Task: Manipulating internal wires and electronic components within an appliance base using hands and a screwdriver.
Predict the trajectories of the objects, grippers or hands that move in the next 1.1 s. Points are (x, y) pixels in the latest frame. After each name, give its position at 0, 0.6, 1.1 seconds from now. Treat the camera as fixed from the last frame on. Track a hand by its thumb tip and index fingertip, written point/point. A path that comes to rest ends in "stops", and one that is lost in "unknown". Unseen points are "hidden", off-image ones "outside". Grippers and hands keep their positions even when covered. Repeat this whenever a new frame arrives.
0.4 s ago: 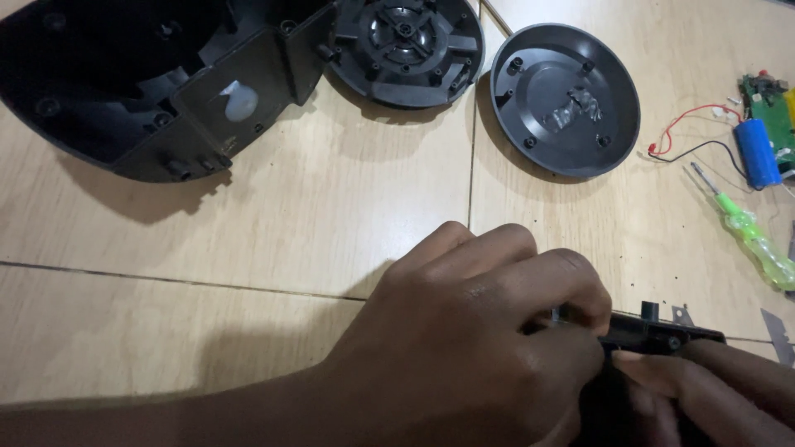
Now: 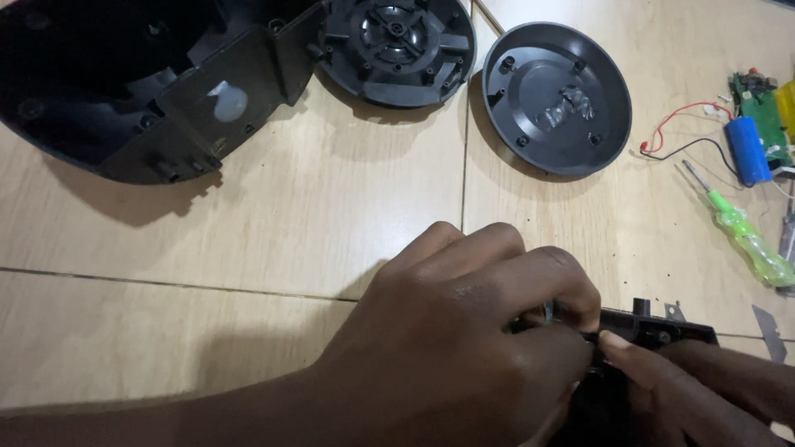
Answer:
left hand: (580, 340)/(544, 351) (580, 357)/(547, 360) (579, 359)/(563, 364)
right hand: (643, 390)/(620, 351) (600, 398)/(603, 331) (690, 408)/(649, 305)

